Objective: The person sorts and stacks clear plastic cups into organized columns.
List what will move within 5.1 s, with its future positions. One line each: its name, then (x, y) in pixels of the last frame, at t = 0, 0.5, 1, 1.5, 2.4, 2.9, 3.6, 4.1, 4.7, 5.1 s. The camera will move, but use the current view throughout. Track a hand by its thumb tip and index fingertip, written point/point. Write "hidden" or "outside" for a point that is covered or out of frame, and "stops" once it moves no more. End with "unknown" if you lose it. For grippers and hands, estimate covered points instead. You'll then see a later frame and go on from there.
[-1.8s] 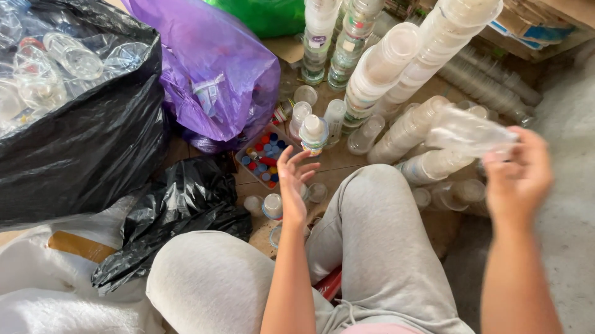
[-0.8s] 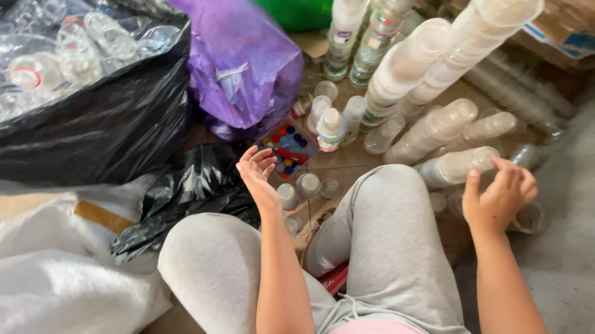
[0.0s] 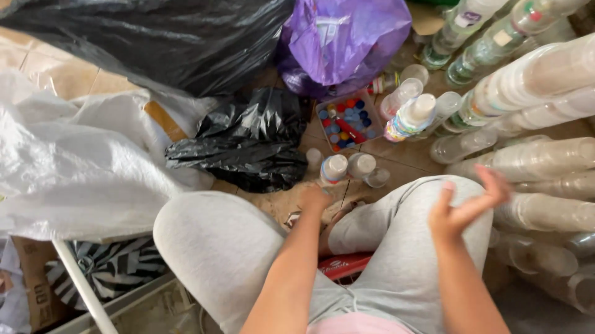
clear plastic cup: hidden hidden hidden hidden hidden hidden hidden hidden (391, 185) (455, 177)
clear ribbed cup with blue rim: (329, 201) (324, 199) (340, 214) (369, 172) (401, 170) (394, 174) (395, 171) (394, 167) (374, 148) (345, 120)
left hand: (334, 194)/(312, 189) (323, 206)/(315, 189) (341, 192)/(320, 200) (351, 168)/(356, 144) (397, 159)/(402, 136) (383, 162)/(387, 142) (395, 154)/(391, 133) (416, 163)/(399, 150) (386, 136)/(374, 130) (349, 97)/(342, 100)
right hand: (450, 183)/(479, 169) (411, 181)/(425, 168) (400, 190)/(399, 183) (415, 196)/(413, 156) (427, 188)/(419, 168) (405, 202)/(417, 174) (417, 189)/(407, 172) (410, 193)/(401, 175) (381, 202)/(403, 182) (470, 207)/(455, 191)

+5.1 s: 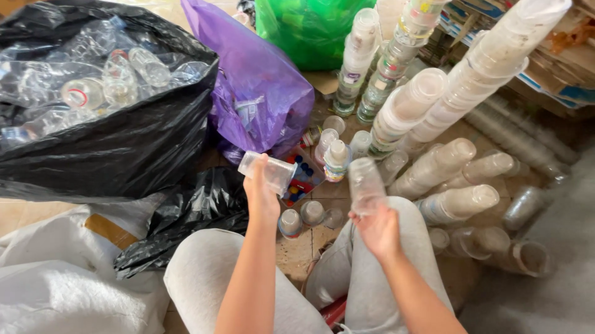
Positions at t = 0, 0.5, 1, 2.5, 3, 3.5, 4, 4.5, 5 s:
clear plastic cup: (366, 186) (519, 185) (480, 196) (480, 196) hidden hidden hidden hidden hidden
clear ribbed cup with blue rim: (268, 173) (255, 169) (257, 169) (382, 216) (446, 201) (481, 196) (475, 196) (473, 194) (484, 196)
left hand: (266, 155)/(264, 158) (241, 162)/(248, 157) (243, 161)/(250, 157) (374, 221)/(379, 190) (369, 230)/(375, 186) (348, 207)/(346, 174) (283, 196)/(276, 182) (286, 209)/(280, 196) (297, 221)/(294, 194)
right hand: (390, 205)/(376, 196) (486, 207)/(527, 191) (473, 211)/(531, 197) (370, 227)/(381, 202) (471, 212)/(481, 187) (487, 198)/(500, 189) (479, 193)/(489, 193) (478, 192)/(487, 191) (483, 202)/(531, 199)

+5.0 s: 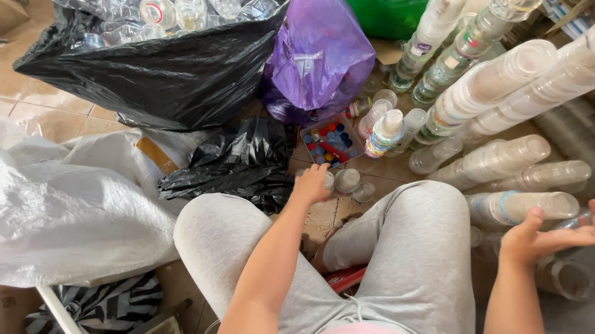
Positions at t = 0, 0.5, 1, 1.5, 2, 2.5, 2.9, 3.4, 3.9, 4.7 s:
clear ribbed cup with blue rim: (540, 206) (527, 205) stops
short stack of nested clear cups: (324, 183) (318, 194) (324, 197) (326, 208) (328, 190) (394, 177) (378, 175) (372, 173) (372, 174) (382, 177)
clear cup with blue rim: hidden hidden hidden hidden (327, 185) (413, 177) (393, 175) (387, 173) (387, 174) (397, 178)
left hand: (324, 192)/(327, 165) (313, 203)/(315, 180) (318, 205)/(319, 189) (328, 218)/(323, 195) (330, 153)/(322, 166) (363, 168)/(355, 155) (367, 176)/(351, 164) (362, 174)/(343, 160) (362, 175)/(345, 163) (368, 175)/(353, 164)
right hand: (540, 210)/outside (370, 195)/(379, 185) (315, 213)/(328, 183) (317, 228)/(325, 200) (315, 215)/(327, 191) (369, 188)/(381, 174) (369, 187)/(390, 164) (360, 187)/(414, 170) (362, 188)/(416, 172) (369, 188)/(430, 178)

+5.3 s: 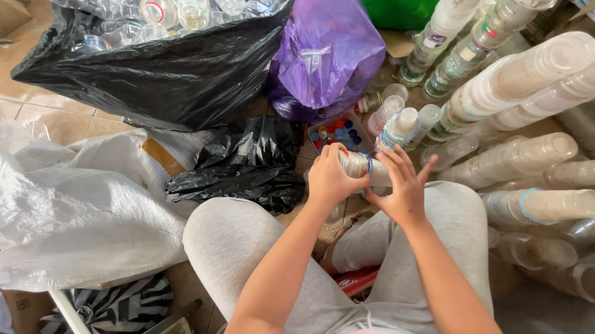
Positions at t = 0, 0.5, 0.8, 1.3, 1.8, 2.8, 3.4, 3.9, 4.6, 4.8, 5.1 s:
short stack of nested clear cups: (366, 169) (366, 169) (361, 162) (351, 154) (353, 159) (358, 152) (371, 159) (358, 171) (343, 149) (342, 143) (341, 144)
clear cup with blue rim: (383, 173) (374, 176) (373, 174) (549, 172) outside (577, 205) (576, 200) stops
clear cup with blue rim: hidden hidden hidden (367, 153) (375, 160) (380, 151) (392, 158) (378, 178) (572, 200) outside outside
left hand: (370, 179)/(343, 153) (376, 188)/(356, 153) (372, 178)/(350, 150) (341, 164)/(317, 141) (344, 169)/(323, 143) (348, 160)/(327, 140) (361, 168)/(340, 145) (372, 183)/(351, 155) (338, 157)/(314, 136) stops
right hand: (361, 184)/(377, 154) (374, 198)/(368, 154) (372, 195)/(374, 149) (521, 192)/(571, 155) (554, 188)/(556, 183) (543, 206)/(497, 180) (469, 200)/(465, 171) (368, 201)/(370, 155) outside (571, 208)/(584, 183) (575, 193)/(586, 182)

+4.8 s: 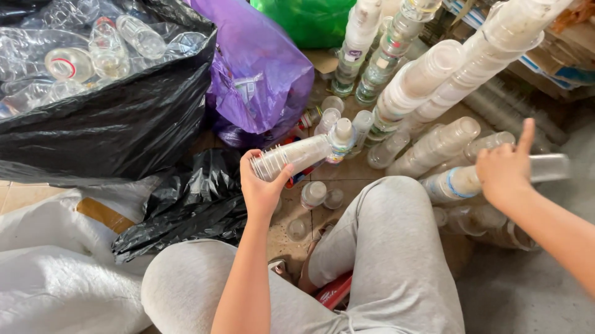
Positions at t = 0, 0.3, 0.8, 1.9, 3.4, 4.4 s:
short stack of nested clear cups: (291, 158) (290, 159) (293, 160) (296, 160) (273, 158) (277, 164)
clear cup with blue rim: (534, 169) (532, 161) (484, 180) stops
left hand: (289, 169)/(261, 152) (288, 170)/(260, 155) (291, 170)/(261, 154) (299, 168)/(266, 154) (268, 166)/(244, 155) (272, 172)/(248, 160)
right hand: (492, 179)/(496, 156) (492, 165)/(497, 154) (465, 196)/(439, 165) (402, 177)/(406, 146) (412, 167)/(439, 128) (517, 131)/(543, 126)

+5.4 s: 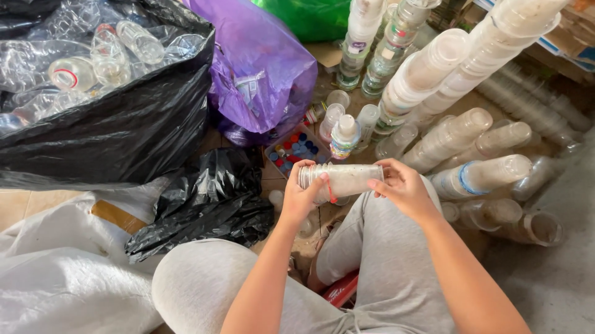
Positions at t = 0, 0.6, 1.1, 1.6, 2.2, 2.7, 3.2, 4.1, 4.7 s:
short stack of nested clear cups: (340, 179) (344, 183) (331, 186) (328, 189) (273, 166) (279, 164) (289, 165) (297, 164) (301, 169)
clear cup with red rim: (356, 179) (357, 182) (348, 189) (347, 194) (548, 168) (496, 163) (512, 167) (498, 169) (498, 169)
left hand: (330, 174)/(317, 164) (327, 172)/(320, 167) (336, 185)/(322, 173) (339, 189)/(325, 174) (252, 169)/(248, 161) (264, 160)/(256, 157) (274, 162)/(263, 158) (288, 161)/(273, 154) (296, 167)/(277, 157)
right hand: (370, 183)/(373, 168) (374, 185)/(376, 171) (336, 213)/(335, 162) (337, 216)/(342, 178) (532, 188)/(575, 156) (467, 168)/(462, 161) (481, 175)/(453, 155) (376, 148)/(376, 136) (380, 153)/(355, 146)

